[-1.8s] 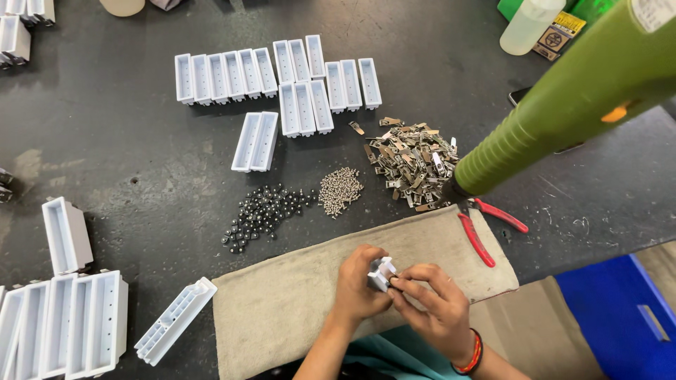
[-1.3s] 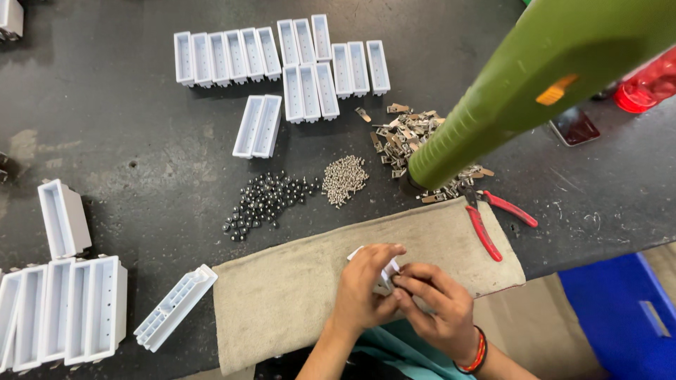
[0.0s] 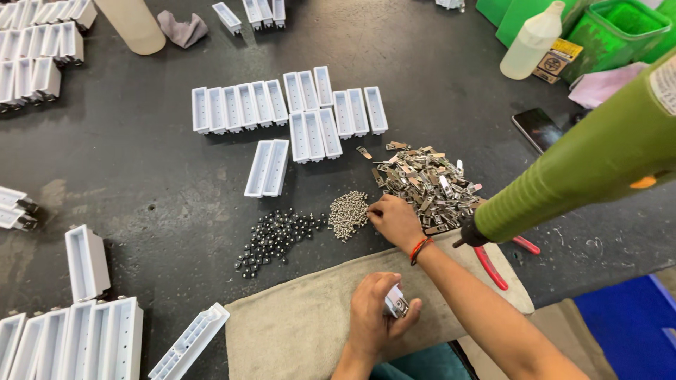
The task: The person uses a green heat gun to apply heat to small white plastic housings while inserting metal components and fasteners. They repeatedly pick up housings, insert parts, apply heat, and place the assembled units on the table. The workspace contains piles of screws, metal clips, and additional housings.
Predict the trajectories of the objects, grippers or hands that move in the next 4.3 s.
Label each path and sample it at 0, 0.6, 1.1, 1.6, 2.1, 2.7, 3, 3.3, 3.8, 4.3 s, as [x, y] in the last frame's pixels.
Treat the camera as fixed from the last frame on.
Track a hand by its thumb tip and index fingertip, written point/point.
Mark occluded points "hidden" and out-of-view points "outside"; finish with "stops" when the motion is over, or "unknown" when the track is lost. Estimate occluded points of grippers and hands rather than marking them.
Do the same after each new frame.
white plastic housing: [395, 301] [397, 303] [397, 301] [393, 301] [390, 293] [386, 300] [388, 300] [386, 300] [391, 296] [382, 296]
right hand: [368, 213]/[370, 211] [412, 254]/[418, 254] [433, 305]/[433, 292] [408, 315]/[404, 302] [402, 302]/[396, 290] [412, 319]/[397, 301] [413, 323]/[406, 305] [413, 318]/[409, 305] [413, 313]/[404, 298] [408, 315]/[397, 299]

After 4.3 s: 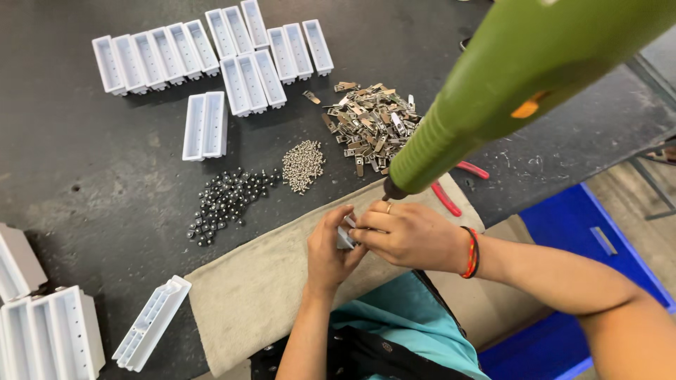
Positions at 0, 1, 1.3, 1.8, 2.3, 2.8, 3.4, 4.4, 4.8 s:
right hand: [370, 247]/[358, 234] [364, 250]/[365, 240] [361, 248]/[365, 241] [372, 247]/[362, 241] [365, 239]/[362, 233] [370, 244]/[370, 237] [368, 244]/[360, 233] [360, 240]/[355, 230] [357, 238]/[354, 230]

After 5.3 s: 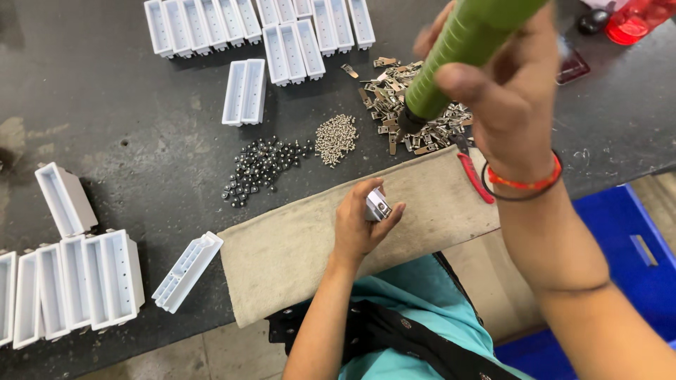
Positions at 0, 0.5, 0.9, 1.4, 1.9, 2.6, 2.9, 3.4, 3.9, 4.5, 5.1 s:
white plastic housing: [377, 205] [377, 201] [376, 199] [374, 192] [359, 189] [350, 214] [384, 198] [363, 201] [361, 200] [358, 198] [356, 192]
green electric screwdriver: [465, 44] [544, 149] [539, 151] [520, 143] [495, 123] [539, 39] [539, 39] [530, 5] [494, 108] [472, 104] outside
small metal clip: [381, 207] [382, 203] [382, 201] [377, 193] [363, 189] hidden hidden hidden hidden hidden hidden
left hand: [403, 205]/[379, 179] [401, 204]/[376, 175] [400, 202]/[377, 173] [395, 195]/[372, 166] [385, 188]/[359, 163] [356, 214]/[336, 193] [362, 219]/[336, 195] [386, 200]/[362, 175] [384, 198]/[358, 181] [382, 200]/[356, 178] [384, 189]/[356, 172]
right hand: [450, 74]/[493, 2] [456, 164]/[479, 132] [454, 168]/[482, 134] [427, 156]/[447, 127] [392, 147]/[410, 121] [418, 182]/[393, 184] [403, 200]/[410, 172] [475, 73]/[508, 37] [402, 163]/[409, 143] [377, 169]/[386, 146] [446, 110]/[440, 102]

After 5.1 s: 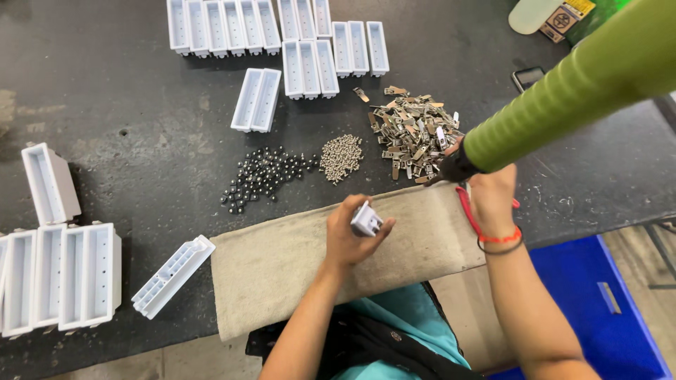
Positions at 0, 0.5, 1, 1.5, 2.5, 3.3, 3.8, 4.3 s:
white plastic housing: [367, 220] [366, 219] [367, 220] [366, 222] [366, 219] [380, 211] [378, 214] [370, 223]
small metal clip: hidden hidden hidden [408, 208] [375, 222] [386, 210] [380, 217] [375, 225]
left hand: [395, 220]/[370, 200] [391, 221]/[367, 200] [391, 223]/[369, 203] [393, 225]/[367, 203] [379, 232]/[376, 203] [393, 223]/[383, 189] [396, 228]/[386, 193] [392, 229]/[375, 199]
right hand: [464, 152]/[458, 143] [420, 153]/[419, 148] [420, 151]/[419, 143] [408, 218]/[410, 204] [378, 234]/[379, 222] [391, 223]/[391, 212] [391, 229]/[391, 218] [413, 195]/[404, 192]

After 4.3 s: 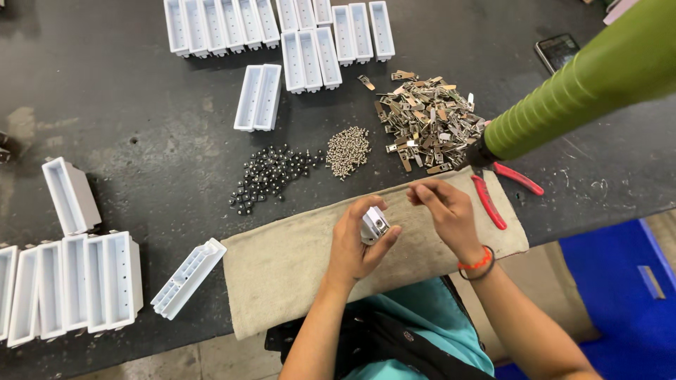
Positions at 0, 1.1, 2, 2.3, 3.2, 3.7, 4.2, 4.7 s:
green electric screwdriver: [586, 84] [586, 84] [586, 84] [586, 84] [558, 97] [545, 131] [543, 140] [538, 143]
right hand: [422, 189]/[413, 186] [416, 231]/[419, 221] [391, 226]/[383, 217] [399, 236]/[383, 222] [435, 140]/[459, 121] [432, 170]/[454, 155] [426, 176]/[449, 160] [416, 180]/[437, 160]

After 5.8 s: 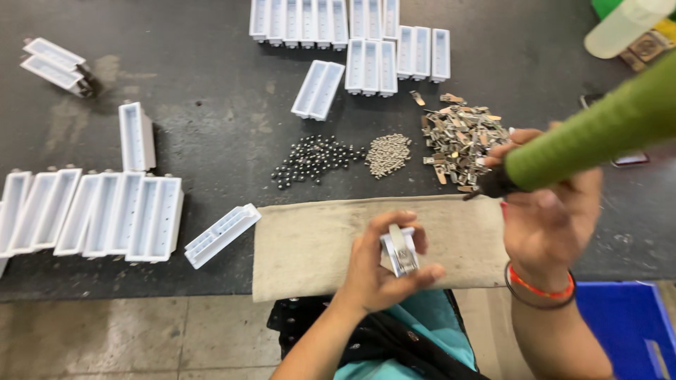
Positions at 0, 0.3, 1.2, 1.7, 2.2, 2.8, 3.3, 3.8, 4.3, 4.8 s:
white plastic housing: [400, 251] [395, 257] [302, 249] outside [63, 74] [91, 111] [112, 139] [112, 139] [112, 139] hidden
green electric screwdriver: [597, 132] [587, 167] hidden hidden [544, 87] stops
white plastic housing: [308, 89] [308, 89] [308, 89] [308, 89] [308, 89] [308, 89] [308, 89] [308, 89] [308, 89] [275, 88]
small metal clip: [401, 249] [396, 255] [266, 221] outside hidden hidden hidden hidden hidden hidden
left hand: [439, 274]/[410, 217] [435, 270]/[408, 224] [291, 230]/[245, 206] outside [75, 67]/[38, 48] [234, 117]/[226, 110] [443, 321]/[453, 332] [444, 309]/[461, 333] [311, 120]/[308, 89] [267, 93]/[265, 95]
right hand: [546, 193]/[560, 134] [542, 209]/[565, 189] [470, 215]/[489, 197] [448, 214]/[463, 209] [427, 223]/[441, 212] [422, 232]/[434, 223] [431, 238]/[441, 230] [445, 236]/[454, 228] [438, 228]/[447, 221] [435, 230]/[444, 225]

